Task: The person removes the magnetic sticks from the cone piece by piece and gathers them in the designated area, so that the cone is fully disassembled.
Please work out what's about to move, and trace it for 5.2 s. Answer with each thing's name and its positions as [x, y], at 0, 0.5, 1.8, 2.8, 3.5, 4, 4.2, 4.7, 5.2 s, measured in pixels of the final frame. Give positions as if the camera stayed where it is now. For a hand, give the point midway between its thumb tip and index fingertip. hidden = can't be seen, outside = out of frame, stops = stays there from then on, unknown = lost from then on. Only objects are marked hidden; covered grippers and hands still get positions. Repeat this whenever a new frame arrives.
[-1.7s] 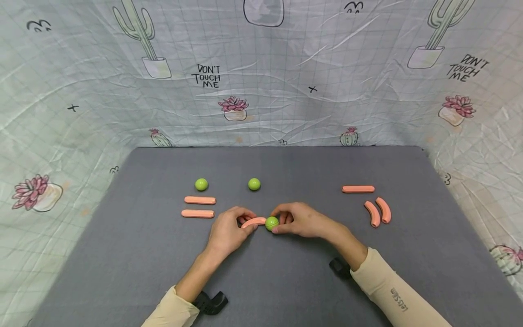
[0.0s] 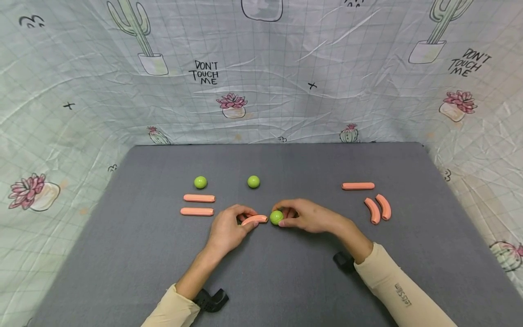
green magnetic ball: [276, 217] [277, 205] [256, 185] [242, 177] [237, 175] [237, 180] stops
right hand: [274, 220] [274, 208] [253, 186] [239, 178] [235, 176] [235, 181] [235, 181] [243, 175] [260, 176]

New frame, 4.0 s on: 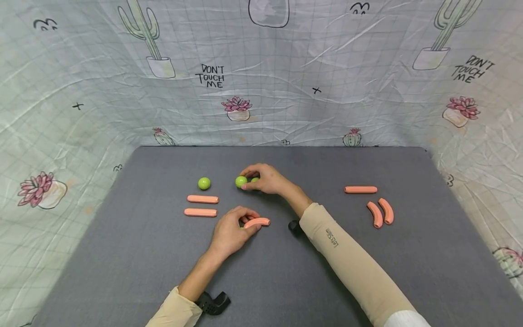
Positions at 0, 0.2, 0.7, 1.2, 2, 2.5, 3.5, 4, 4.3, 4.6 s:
curved pink magnetic stick: [257, 221] [257, 222] [257, 221] [258, 222] [263, 223] [264, 224] [277, 223] stops
green magnetic ball: hidden hidden hidden hidden [247, 227] [246, 230] [257, 223] stops
right hand: [238, 182] [239, 183] [247, 177] [264, 179] [276, 191] [279, 202] [276, 221] [272, 228] stops

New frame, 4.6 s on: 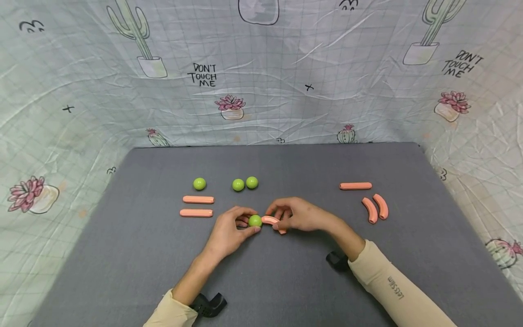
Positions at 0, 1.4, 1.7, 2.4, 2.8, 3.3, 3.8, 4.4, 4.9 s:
curved pink magnetic stick: [275, 222] [289, 213] [295, 211] [310, 206] [321, 204] [333, 204] [346, 204] [357, 207] [359, 208]
right hand: [268, 224] [282, 214] [289, 215] [302, 211] [313, 207] [326, 208] [339, 205] [350, 210] [355, 212]

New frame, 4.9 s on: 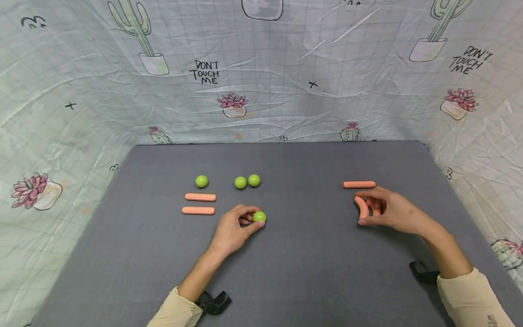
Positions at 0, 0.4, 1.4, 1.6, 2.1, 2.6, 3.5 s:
green magnetic ball: [259, 218] [259, 218] [259, 218] [258, 218] [258, 218] [253, 209] [220, 181]
left hand: [260, 219] [260, 218] [260, 219] [260, 219] [260, 219] [254, 210] [221, 181]
right hand: [359, 211] [358, 212] [354, 205] [349, 204] [344, 205] [340, 206] [327, 194]

